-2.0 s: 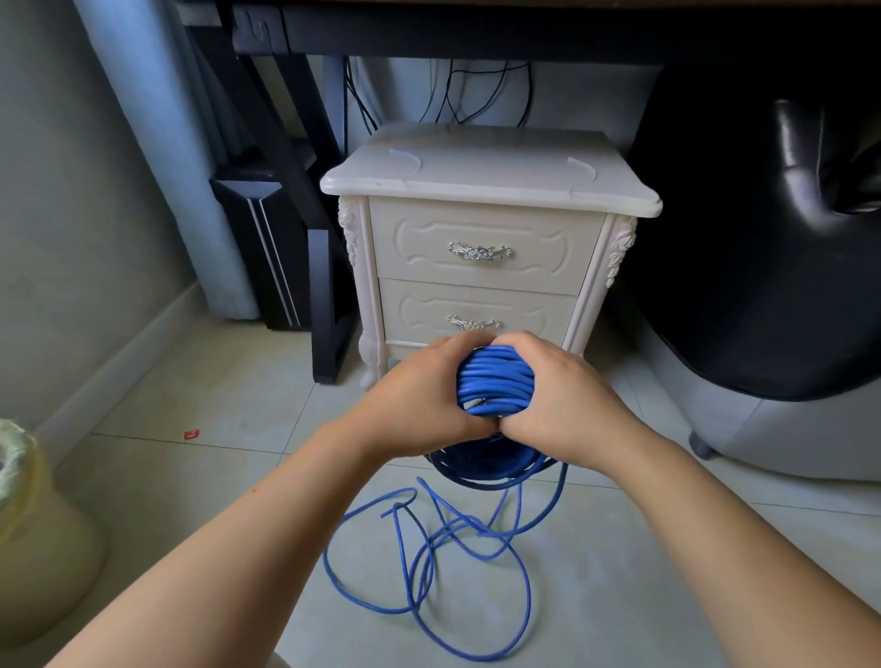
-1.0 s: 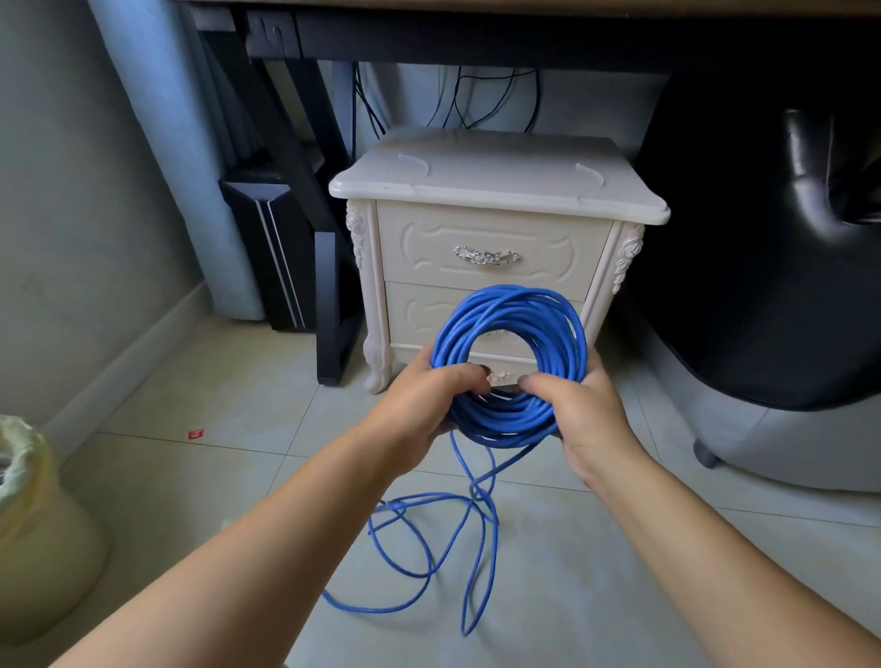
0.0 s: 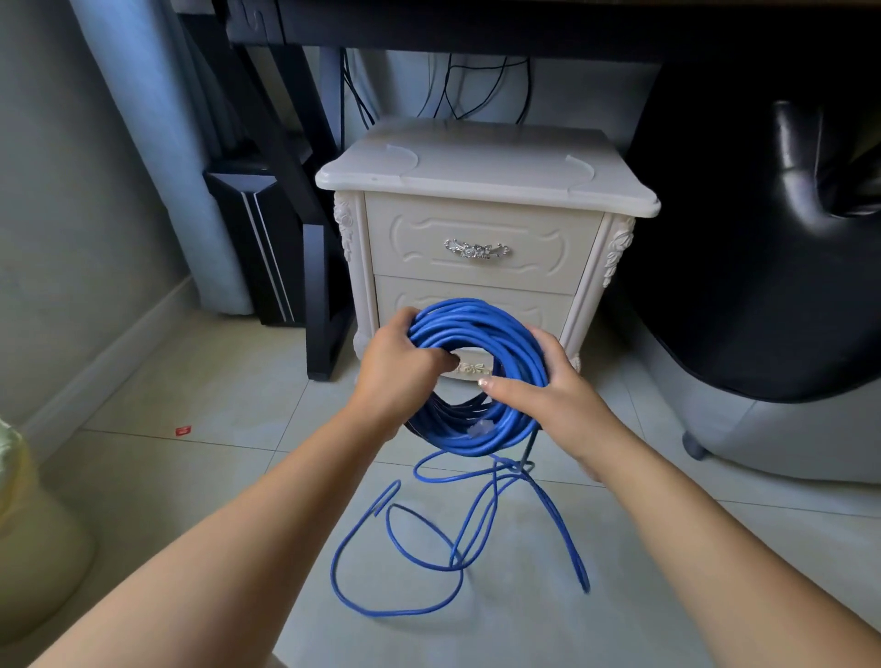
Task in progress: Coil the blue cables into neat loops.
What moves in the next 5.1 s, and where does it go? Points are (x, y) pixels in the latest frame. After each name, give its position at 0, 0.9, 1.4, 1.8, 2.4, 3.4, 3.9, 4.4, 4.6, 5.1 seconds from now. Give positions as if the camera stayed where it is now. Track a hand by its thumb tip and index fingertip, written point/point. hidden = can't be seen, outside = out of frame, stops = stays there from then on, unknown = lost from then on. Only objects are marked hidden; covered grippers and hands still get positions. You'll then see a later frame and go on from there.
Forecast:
blue network cable: (476, 377) (498, 378) (490, 398) (469, 364) (502, 369) (589, 346) (613, 336) (588, 321) (587, 338) (521, 390)
left hand: (453, 360)/(445, 336) (479, 371)/(459, 319) (465, 372)/(463, 354) (438, 350)/(432, 334) (486, 349)/(477, 363) (556, 462)/(524, 422) (479, 388)/(512, 405) (416, 333)/(441, 329) (401, 327)/(437, 321) (436, 350)/(445, 333)
right hand: (479, 384)/(504, 325) (517, 373)/(515, 330) (479, 367)/(501, 296) (525, 330)/(493, 334) (526, 380)/(536, 354) (586, 370)/(583, 354) (601, 360)/(604, 350) (591, 352)/(604, 341) (584, 349)/(588, 343) (550, 378)/(547, 324)

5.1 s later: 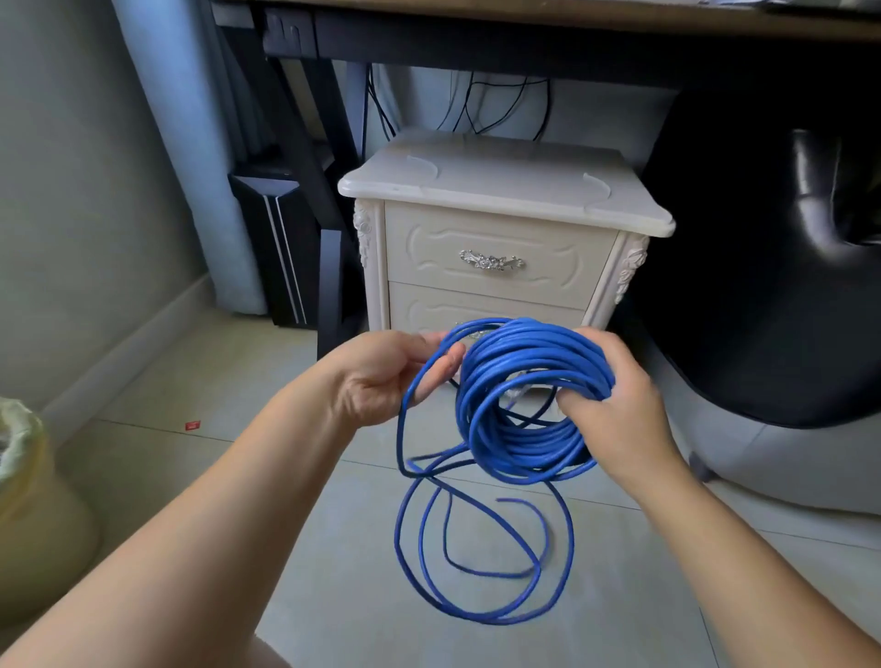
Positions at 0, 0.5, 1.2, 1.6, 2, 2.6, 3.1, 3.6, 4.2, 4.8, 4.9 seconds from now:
blue network cable: (533, 401) (511, 429) (451, 364) (465, 373) (472, 360) (524, 372) (511, 409) (480, 335) (531, 358) (514, 409) (509, 404)
left hand: (451, 357)/(461, 341) (526, 449)/(528, 343) (427, 327)/(425, 315) (444, 334)/(448, 316) (446, 325)/(446, 306) (523, 378)/(492, 312) (498, 381)/(489, 359) (458, 333)/(446, 319) (522, 375)/(480, 310) (487, 395)/(491, 367) (481, 392)/(485, 365)
right hand: (562, 390)/(561, 337) (518, 423)/(524, 360) (586, 360)/(563, 360) (535, 333)/(520, 311) (467, 381)/(505, 343) (542, 378)/(552, 334) (508, 392)/(515, 326) (524, 352)/(504, 337) (551, 385)/(562, 333) (528, 401)/(514, 327) (515, 402)/(518, 325)

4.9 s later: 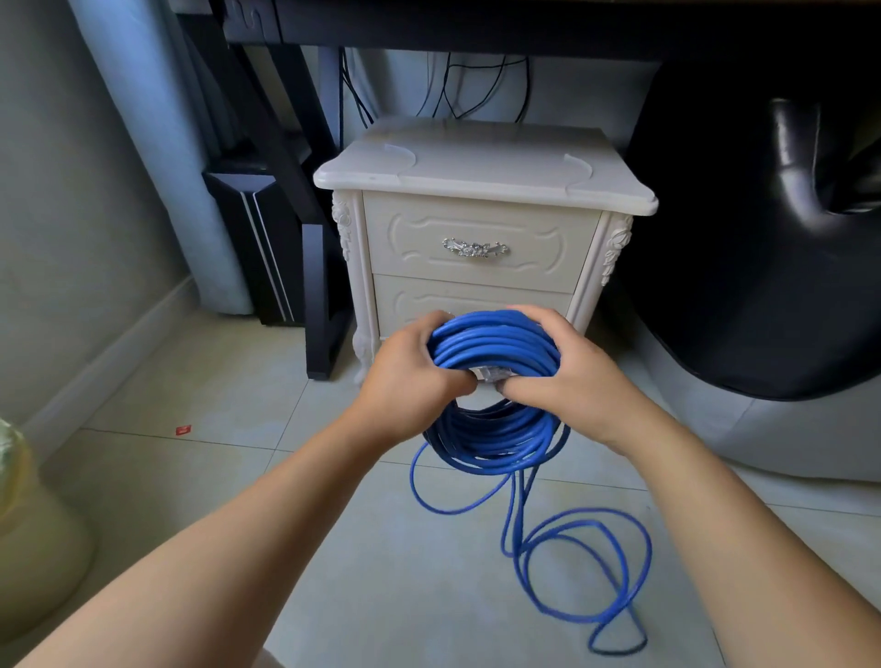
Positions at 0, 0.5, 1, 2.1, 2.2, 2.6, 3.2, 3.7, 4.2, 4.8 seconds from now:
blue network cable: (493, 393) (478, 343) (489, 338) (489, 392) (486, 383) (491, 367) (548, 344) (586, 306) (606, 303) (551, 364)
left hand: (464, 382)/(466, 354) (452, 352)/(447, 331) (463, 358)/(455, 333) (464, 373)/(464, 337) (463, 368)/(459, 331) (471, 353)/(457, 338) (558, 411)/(532, 449) (464, 345)/(528, 419) (454, 341)/(466, 353) (459, 345)/(448, 355)
right hand: (498, 390)/(499, 312) (500, 341)/(516, 310) (481, 353)/(529, 314) (489, 380)/(504, 316) (484, 374)/(499, 329) (500, 380)/(515, 350) (564, 360)/(575, 340) (580, 337)/(592, 335) (603, 331)/(611, 311) (577, 361)/(582, 308)

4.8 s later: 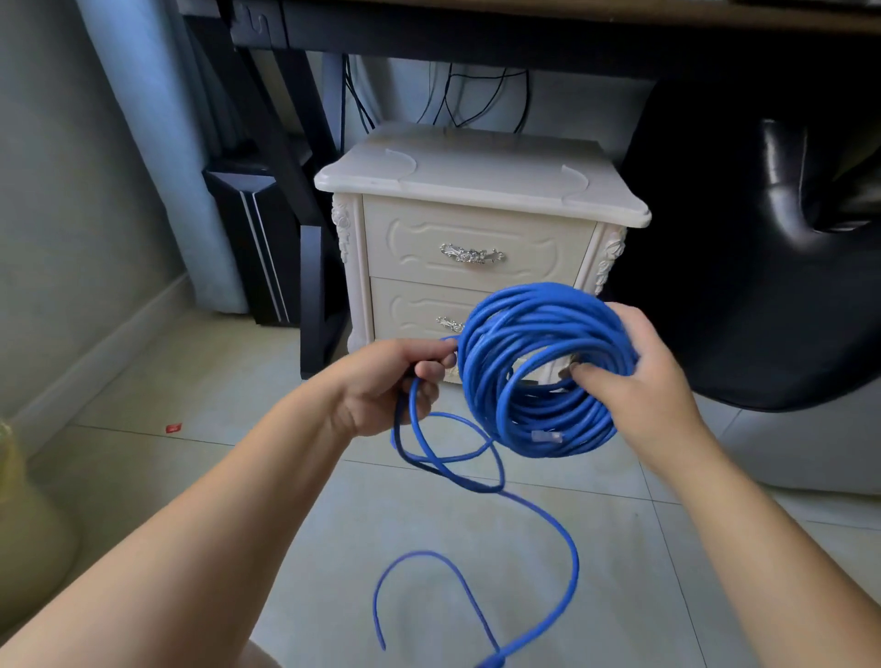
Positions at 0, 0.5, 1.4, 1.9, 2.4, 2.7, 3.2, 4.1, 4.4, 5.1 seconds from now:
blue network cable: (545, 369) (513, 396) (546, 358) (526, 375) (442, 344) (402, 321) (428, 340) (455, 409) (478, 451) (465, 378)
left hand: (455, 349)/(444, 358) (480, 392)/(521, 396) (492, 423)/(505, 431) (516, 362)/(493, 309) (418, 341)/(412, 311) (378, 327)/(369, 296) (400, 343)/(403, 306) (427, 395)/(447, 360) (449, 429)/(486, 390) (437, 372)/(441, 341)
right hand: (570, 367)/(575, 316) (540, 396)/(542, 344) (555, 374)/(562, 372) (538, 382)/(548, 358) (519, 359)/(524, 341) (518, 421)/(510, 427) (541, 335)/(529, 320) (517, 359)/(492, 363) (490, 373)/(478, 370) (472, 386)/(487, 353)

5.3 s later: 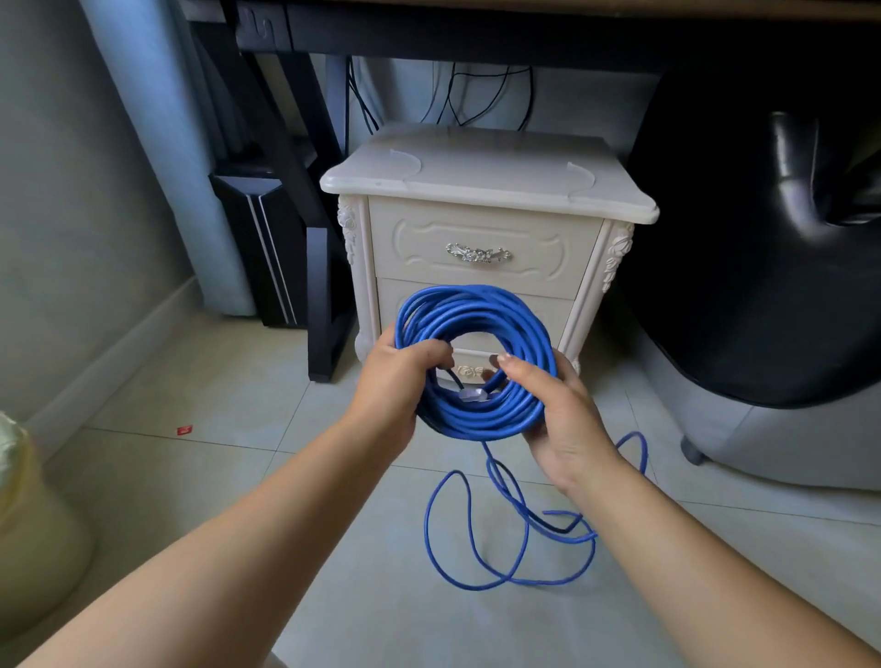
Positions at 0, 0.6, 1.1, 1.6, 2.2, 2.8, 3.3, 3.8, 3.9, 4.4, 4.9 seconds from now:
blue network cable: (475, 362) (509, 359) (489, 379) (472, 341) (489, 401) (488, 420) (471, 362) (496, 379) (489, 400) (481, 379) (487, 380)
left hand: (448, 365)/(442, 339) (481, 339)/(461, 292) (472, 364)/(474, 324) (445, 346)/(438, 337) (491, 401)/(490, 314) (473, 397)/(484, 364) (448, 364)/(433, 350) (494, 376)/(468, 302) (485, 393)/(489, 294) (456, 361)/(463, 328) (466, 362)/(454, 356)
right hand: (492, 367)/(501, 344) (534, 378)/(541, 337) (504, 365)/(506, 315) (462, 370)/(501, 321) (511, 403)/(491, 333) (487, 379)/(494, 337) (465, 391)/(518, 320) (512, 382)/(523, 332) (506, 395)/(500, 333) (484, 373)/(508, 319) (502, 388)/(510, 357)

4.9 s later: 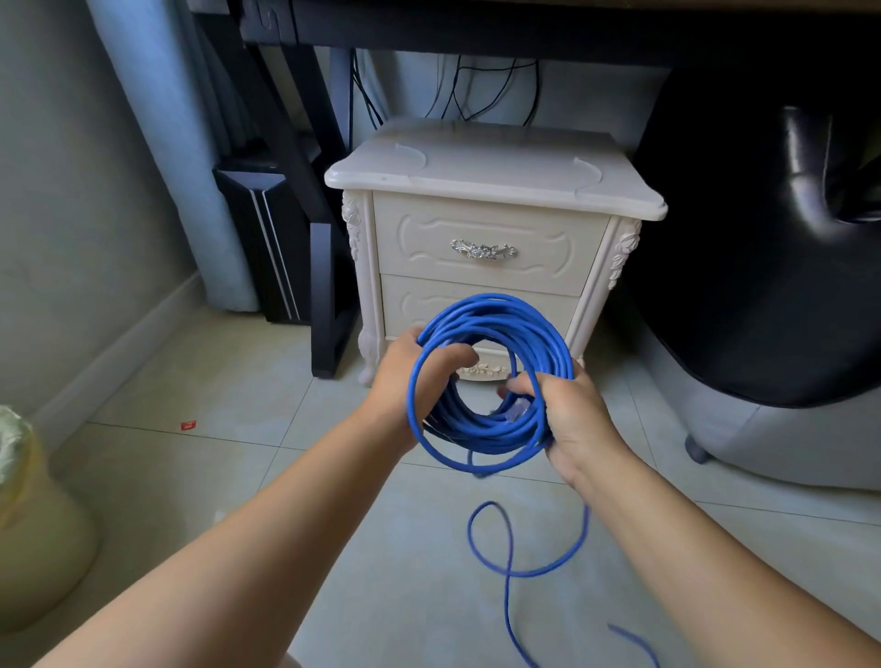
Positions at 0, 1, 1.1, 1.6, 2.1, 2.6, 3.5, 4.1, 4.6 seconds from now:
blue network cable: (493, 377) (501, 379) (497, 374) (544, 352) (639, 326) (522, 377) (490, 391) (482, 374) (472, 346)
left hand: (472, 359)/(461, 353) (495, 352)/(478, 313) (494, 349)/(474, 310) (536, 384)/(509, 338) (437, 355)/(443, 370) (439, 314)/(470, 322) (463, 392)/(482, 337) (446, 371)/(469, 309) (443, 354)/(445, 318)
right hand: (508, 386)/(517, 354) (501, 364)/(525, 313) (500, 371)/(517, 326) (567, 356)/(576, 328) (628, 348)/(644, 355) (554, 384)/(551, 379) (536, 320)/(541, 289) (545, 301)/(511, 313) (478, 365)/(511, 317)

